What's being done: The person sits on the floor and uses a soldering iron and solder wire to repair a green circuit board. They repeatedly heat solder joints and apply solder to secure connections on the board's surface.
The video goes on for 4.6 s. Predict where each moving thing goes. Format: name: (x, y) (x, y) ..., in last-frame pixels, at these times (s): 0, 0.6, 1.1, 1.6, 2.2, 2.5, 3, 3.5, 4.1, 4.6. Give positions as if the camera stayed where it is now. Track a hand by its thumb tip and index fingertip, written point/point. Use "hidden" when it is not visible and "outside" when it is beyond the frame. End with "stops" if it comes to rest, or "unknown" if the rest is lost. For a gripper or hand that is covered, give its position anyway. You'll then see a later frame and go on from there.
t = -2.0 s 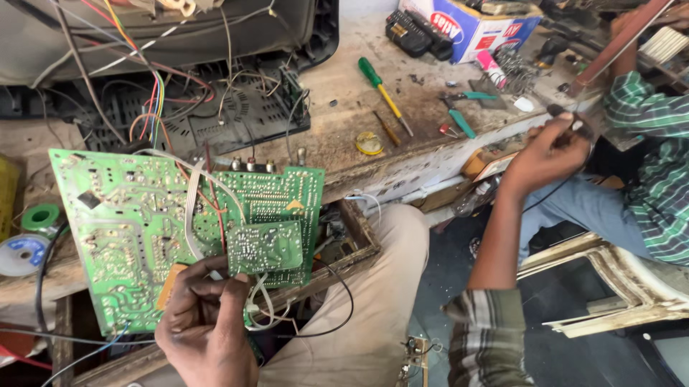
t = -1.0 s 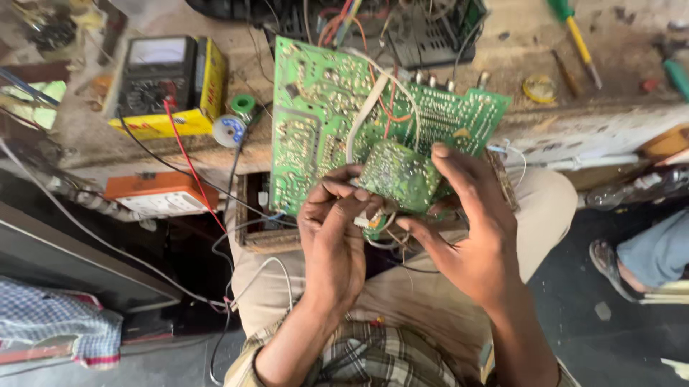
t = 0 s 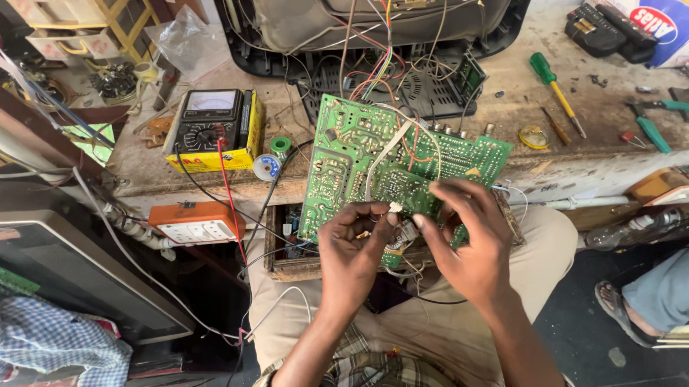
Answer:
small green circuit board: (409, 191) (406, 191) (403, 192) (415, 192) (410, 192) (409, 189) (407, 199) (413, 198) (405, 198) (395, 187)
beige pen-shaped probe with black lead: hidden hidden hidden hidden hidden hidden hidden (538, 299) (434, 238) (427, 225)
white connector with ribbon wire: (395, 207) (403, 212) (400, 213) (410, 210) (402, 206) (407, 206) (404, 214) (414, 222) (407, 221) (401, 212)
left hand: (390, 219)/(387, 211) (391, 222)/(388, 217) (387, 219)/(382, 217) (402, 230)/(401, 218) (396, 219)/(392, 212) (400, 217)/(394, 212) (399, 230)/(393, 220) (408, 234)/(404, 230) (404, 233)/(399, 226) (406, 224)/(399, 206)
right hand: (420, 218)/(430, 185) (414, 217)/(429, 203) (404, 224)/(426, 198) (411, 222)/(417, 194) (522, 208)/(523, 196) (499, 239)/(495, 229) (468, 219)/(458, 208) (496, 258)/(506, 236) (423, 227)/(414, 204) (425, 219)/(407, 189)

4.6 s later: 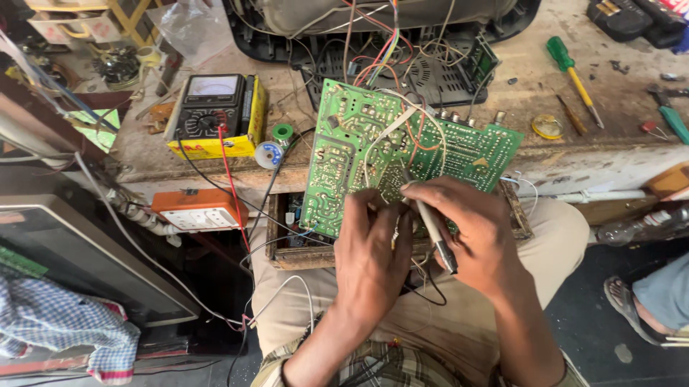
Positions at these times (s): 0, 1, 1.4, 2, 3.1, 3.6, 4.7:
small green circuit board: (396, 183) (400, 183) (398, 181) (403, 185) (414, 187) (411, 190) (405, 188)
beige pen-shaped probe with black lead: (430, 224) (472, 237) (466, 238) (475, 223) (475, 221) (566, 137) (487, 222)
small round yellow flux tin: (546, 127) (546, 127) (546, 127) (546, 127) (546, 127) (548, 137) (441, 200)
white connector with ribbon wire: (402, 209) (390, 191) (393, 193) (394, 199) (425, 208) (410, 205) (415, 188)
left hand: (408, 221)/(400, 203) (394, 203)/(391, 206) (397, 206)/(394, 206) (397, 209)/(393, 211) (411, 220)/(405, 215) (404, 214)/(401, 210) (410, 203)/(407, 193)
right hand: (428, 218)/(408, 185) (436, 222)/(434, 199) (429, 222)/(429, 197) (440, 217)/(433, 201) (436, 215)/(443, 186) (539, 137)/(567, 119) (435, 225)/(462, 180)

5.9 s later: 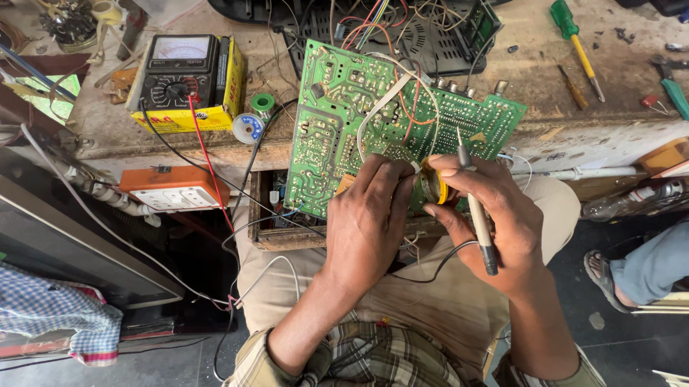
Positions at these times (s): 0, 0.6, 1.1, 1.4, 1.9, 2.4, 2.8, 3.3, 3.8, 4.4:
small green circuit board: (398, 161) (400, 160) (405, 166) (409, 172) (406, 161) (402, 172) (411, 184) (417, 180) (411, 174) (399, 172)
beige pen-shaped probe with black lead: (476, 209) (483, 209) (630, 136) (581, 83) (492, 204) (495, 193) (439, 199) (455, 204) (451, 201) (440, 199)
small round yellow flux tin: (434, 181) (436, 180) (576, 141) (550, 94) (529, 86) stops
white connector with ribbon wire: (416, 167) (416, 166) (415, 170) (415, 173) (422, 176) (414, 189) (358, 196) (354, 206) (367, 211) (369, 216)
left hand: (410, 181)/(406, 169) (410, 183)/(406, 170) (405, 186)/(404, 180) (406, 188)/(400, 185) (408, 190)/(408, 180) (403, 202)/(398, 196) (356, 204)/(361, 200) (352, 205)/(358, 201) (357, 209)/(363, 210) (359, 212)/(363, 210)
right hand: (425, 209)/(450, 176) (431, 208)/(462, 171) (582, 133)/(628, 103) (576, 92)/(593, 66) (470, 177)/(483, 157) (459, 187)/(484, 161) (410, 215)/(432, 171) (413, 215)/(446, 176) (414, 208)/(443, 172) (406, 207)/(423, 172)

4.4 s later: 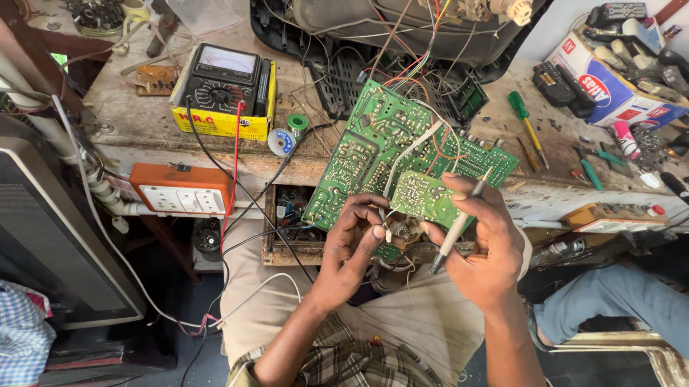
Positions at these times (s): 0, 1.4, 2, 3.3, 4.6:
small green circuit board: (424, 198) (423, 206) (418, 204) (424, 211) (434, 219)
beige pen-shaped probe with black lead: (460, 223) (457, 230) (436, 254) (436, 262) (451, 274)
white connector with ribbon wire: (388, 233) (403, 239) (410, 229) (412, 237) (410, 239)
left hand: (380, 228)/(381, 228) (399, 245)/(397, 234) (400, 240)/(400, 231) (403, 260)/(410, 249) (406, 256)/(412, 246)
right hand: (422, 229)/(456, 198) (422, 233)/(462, 202) (413, 231)/(427, 222) (416, 245)/(429, 234) (424, 256)/(442, 249)

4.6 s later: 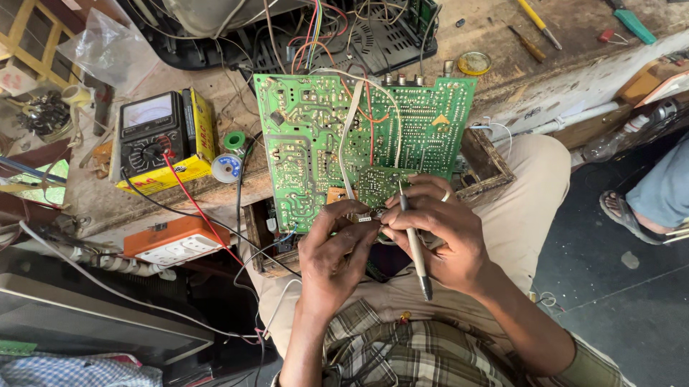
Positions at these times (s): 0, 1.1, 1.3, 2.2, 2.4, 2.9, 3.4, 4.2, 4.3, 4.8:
small green circuit board: (384, 186) (390, 184) (389, 184) (391, 187) (389, 190) (381, 195) (382, 194) (392, 196) (396, 195) (385, 199)
beige pen-shaped probe with black lead: (415, 243) (420, 240) (419, 240) (415, 238) (424, 214) (421, 222) (420, 222) (518, 213) (529, 220) (510, 218)
white connector with ribbon wire: (365, 218) (386, 217) (384, 214) (380, 229) (372, 229) (373, 233) (363, 234) (365, 230) (367, 227) (360, 229)
left hand: (374, 233)/(374, 223) (382, 222)/(380, 212) (381, 220)/(377, 215) (384, 227)/(382, 214) (380, 227)/(377, 217) (380, 225)/(373, 219) (376, 219)/(368, 215) (378, 216)/(373, 214) (378, 216)/(374, 212) (371, 221)/(369, 213)
right hand: (384, 231)/(392, 221) (399, 223)/(406, 209) (396, 225)/(404, 212) (397, 221)/(406, 205) (404, 210)/(419, 186) (394, 218)/(410, 194) (393, 218)/(408, 194) (534, 209)/(526, 185) (557, 209)/(550, 184) outside

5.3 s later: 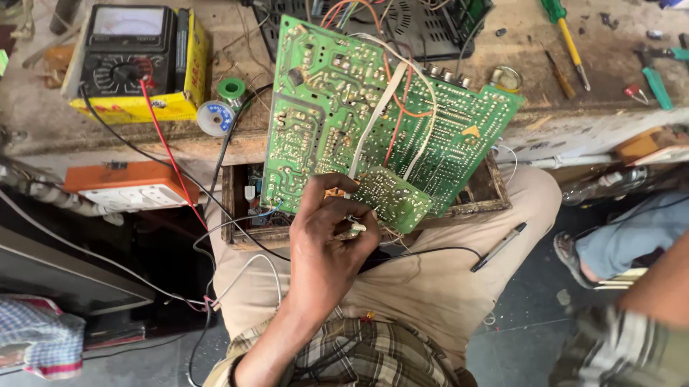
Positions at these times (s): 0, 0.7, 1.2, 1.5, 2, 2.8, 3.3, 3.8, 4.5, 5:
black-handled soldering iron: (685, 145) (505, 248) (499, 244) (497, 243) (493, 243) (495, 240) (498, 242) (532, 240) outside outside
right hand: (637, 152)/(641, 146) (542, 266)/(549, 251) (526, 262)/(540, 244) (524, 261)/(541, 240) (517, 264)/(534, 242) (522, 259)/(535, 240) (524, 258)/(538, 240) (573, 263)/(582, 245) outside outside

